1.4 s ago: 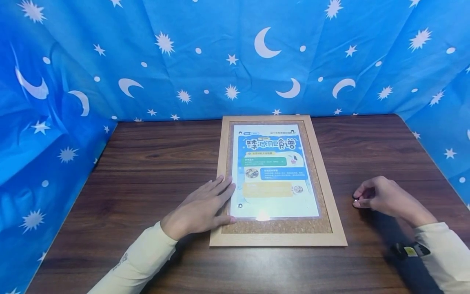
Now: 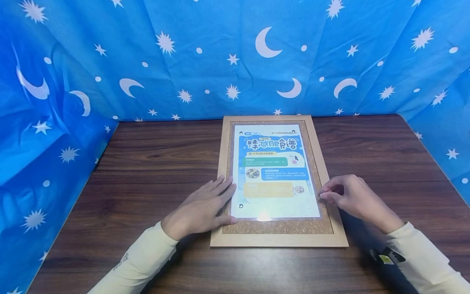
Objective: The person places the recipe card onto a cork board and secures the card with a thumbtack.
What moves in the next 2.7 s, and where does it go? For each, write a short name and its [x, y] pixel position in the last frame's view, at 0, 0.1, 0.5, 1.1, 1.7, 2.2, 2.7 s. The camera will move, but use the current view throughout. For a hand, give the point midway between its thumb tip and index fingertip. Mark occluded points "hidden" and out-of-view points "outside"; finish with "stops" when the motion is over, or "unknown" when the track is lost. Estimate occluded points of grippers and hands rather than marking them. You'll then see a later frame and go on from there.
small thumbtack: [320, 195] [317, 195] [312, 197] [310, 202] [308, 206] [308, 209] hidden
right hand: [310, 194] [308, 196] [303, 200] [301, 202] stops

